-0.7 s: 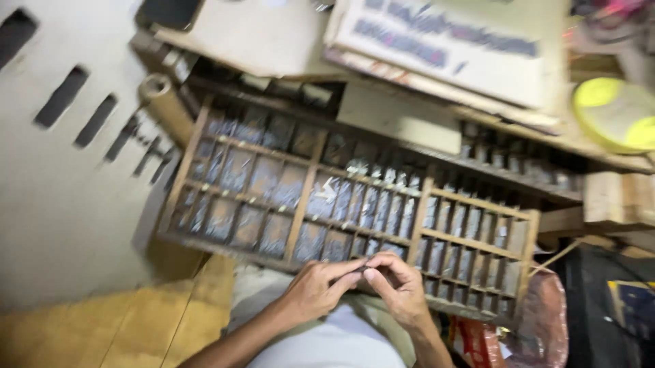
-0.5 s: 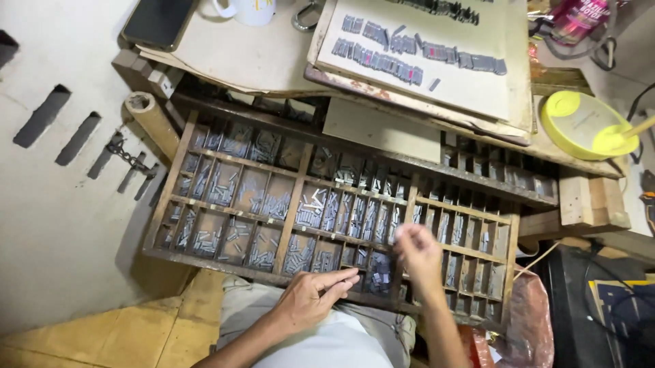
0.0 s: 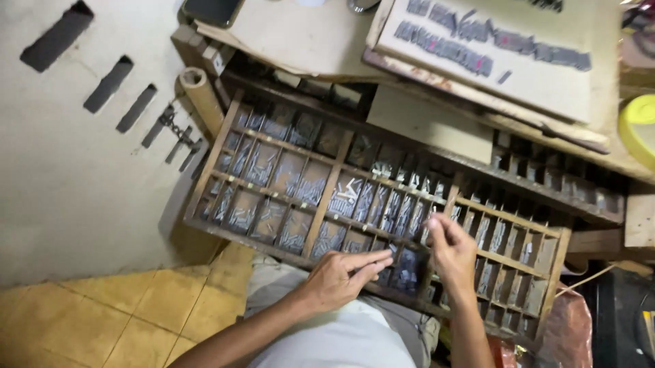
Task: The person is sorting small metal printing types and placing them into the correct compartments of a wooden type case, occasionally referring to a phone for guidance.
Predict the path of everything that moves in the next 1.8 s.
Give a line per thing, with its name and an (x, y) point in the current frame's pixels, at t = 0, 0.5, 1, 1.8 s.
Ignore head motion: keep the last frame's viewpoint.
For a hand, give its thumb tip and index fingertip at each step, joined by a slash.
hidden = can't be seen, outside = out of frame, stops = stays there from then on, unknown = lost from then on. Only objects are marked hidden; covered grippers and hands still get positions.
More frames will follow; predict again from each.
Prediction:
small metal type piece: (391, 258) (380, 271) (466, 260) (510, 269)
left hand: (378, 267)/(390, 251) (374, 273)/(388, 257) (330, 241)/(334, 216) (327, 239)/(335, 216)
right hand: (431, 222)/(427, 216) (380, 279)/(380, 267) (464, 267)/(460, 258) (508, 273)/(509, 266)

